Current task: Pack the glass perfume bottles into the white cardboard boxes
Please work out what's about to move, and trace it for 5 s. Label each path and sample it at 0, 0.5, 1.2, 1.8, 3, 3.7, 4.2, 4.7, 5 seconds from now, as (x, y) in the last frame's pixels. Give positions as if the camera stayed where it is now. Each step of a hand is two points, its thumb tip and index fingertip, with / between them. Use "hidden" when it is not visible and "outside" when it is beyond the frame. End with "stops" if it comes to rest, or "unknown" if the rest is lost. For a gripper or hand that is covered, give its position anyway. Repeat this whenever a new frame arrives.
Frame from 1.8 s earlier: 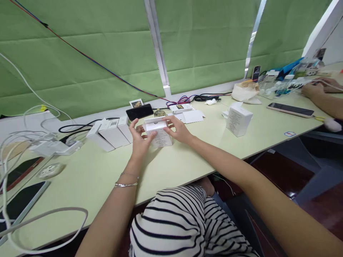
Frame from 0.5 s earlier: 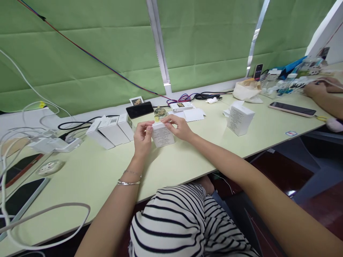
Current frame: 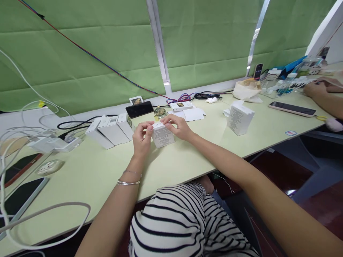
white cardboard perfume box: (162, 134) (186, 128) (228, 121) stops
flat white cardboard sheet: (194, 114) (194, 114) (194, 114) (174, 131) (168, 138) (177, 130) (188, 125) stops
left hand: (151, 127)/(152, 128) (149, 127)/(148, 123) (157, 131)/(157, 129) (160, 135)/(159, 133) (165, 138)/(165, 132) (143, 133)/(145, 126) (133, 129)/(125, 120) (131, 126)/(124, 119) (133, 125)/(127, 118)
right hand: (166, 124)/(165, 126) (188, 128)/(185, 128) (194, 109)/(192, 103) (177, 124)/(179, 126) (181, 111)/(182, 114) (163, 139)/(160, 135) (169, 124)/(168, 123) (165, 123)/(164, 123) (163, 126)/(162, 126)

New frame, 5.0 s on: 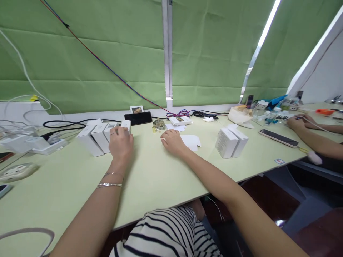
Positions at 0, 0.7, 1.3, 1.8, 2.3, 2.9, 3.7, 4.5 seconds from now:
white cardboard perfume box: (126, 129) (153, 147) (146, 146) (149, 142) (153, 141) (150, 141) (153, 143) (154, 142)
left hand: (132, 135)/(128, 128) (146, 144)/(147, 142) (131, 130)/(136, 132) (143, 137)/(141, 130) (150, 140)/(147, 126) (141, 139)/(141, 125) (157, 147)/(150, 133) (156, 143)/(150, 129)
right hand: (163, 139)/(161, 139) (155, 161)/(151, 133) (152, 162)/(152, 137) (152, 159)/(157, 133) (150, 157)/(156, 132) (151, 157)/(158, 133) stops

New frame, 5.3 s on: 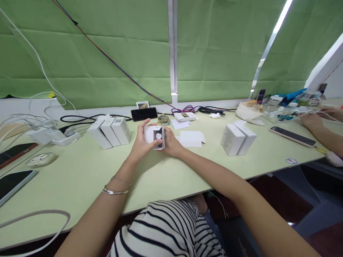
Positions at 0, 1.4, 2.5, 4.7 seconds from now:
white cardboard perfume box: (158, 137) (154, 138) (166, 144) (190, 127)
glass perfume bottle: (159, 136) hidden hidden (151, 148)
left hand: (163, 140)/(151, 121) (146, 134)/(142, 130) (159, 142)/(154, 143) (153, 156)/(151, 147)
right hand: (157, 150)/(163, 126) (160, 148)/(159, 128) (172, 153)/(168, 137) (188, 133)/(192, 123)

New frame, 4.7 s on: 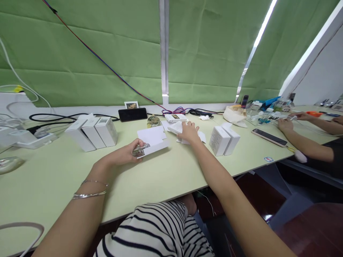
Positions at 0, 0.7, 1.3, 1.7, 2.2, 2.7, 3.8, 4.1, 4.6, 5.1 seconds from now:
white folded cardboard insert: (153, 140) (150, 142) (157, 130) (156, 117) (141, 126) (148, 135) (148, 138) (147, 138) (145, 133) (153, 131)
glass perfume bottle: (140, 151) (139, 151) (127, 144) (130, 141) (124, 138) stops
left hand: (141, 159)/(140, 149) (141, 161)/(142, 146) (130, 141)/(122, 141) (132, 134)/(128, 129) (154, 138)/(126, 116) (147, 134)/(139, 123) (148, 139)/(137, 120) (147, 136)/(141, 123) (129, 124)/(145, 128) (148, 136)/(156, 132)
right hand: (178, 135)/(183, 126) (163, 150)/(165, 150) (168, 127)/(166, 126) (168, 119)/(170, 120) (154, 132)/(154, 133) (162, 125)/(163, 121) (153, 136)/(148, 129) (152, 137)/(146, 132) (158, 134)/(148, 127) (155, 130)/(160, 118)

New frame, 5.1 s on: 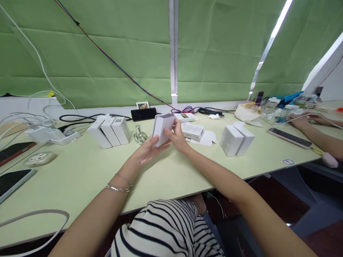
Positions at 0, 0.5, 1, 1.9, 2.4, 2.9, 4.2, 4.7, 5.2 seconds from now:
white cardboard perfume box: (192, 131) (188, 131) (166, 132) (159, 137) (159, 134) (156, 135) (158, 134) (156, 134) (161, 132)
white folded cardboard insert: (163, 129) (152, 132) (131, 126) (131, 126) (127, 128) hidden hidden (124, 124) (143, 126)
left hand: (159, 134)/(166, 131) (164, 142)/(166, 137) (147, 131)/(149, 125) (151, 131)/(149, 127) (144, 128)/(145, 128) unknown
right hand: (165, 128)/(170, 117) (187, 140)/(192, 123) (171, 142)/(165, 120) (164, 146)/(162, 126) (162, 139)/(163, 132) (160, 141)/(160, 133) (161, 139)/(160, 131) (160, 140)/(159, 132) (161, 138)/(162, 129)

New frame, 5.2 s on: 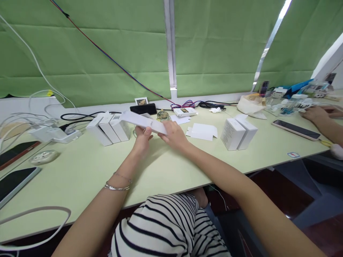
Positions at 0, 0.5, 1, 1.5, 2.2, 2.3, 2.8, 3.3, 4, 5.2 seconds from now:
white cardboard perfume box: (158, 128) (158, 136) (164, 129) (160, 130) (155, 136) (155, 134) (154, 141) (153, 140) (157, 138) (157, 139)
white folded cardboard insert: (139, 122) (155, 123) (162, 117) (158, 122) hidden hidden hidden (154, 126) (155, 128) (155, 130)
glass perfume bottle: hidden hidden (140, 132) (129, 123) (149, 126) (151, 129) (150, 125) hidden hidden hidden
right hand: (159, 134)/(160, 125) (160, 134)/(165, 116) (169, 127)/(168, 124) (167, 129)/(165, 128) (158, 134)/(160, 124) (158, 135)/(158, 125) (159, 129)/(159, 123) (158, 132)/(161, 123) (163, 128)/(162, 126) (160, 129)/(161, 133)

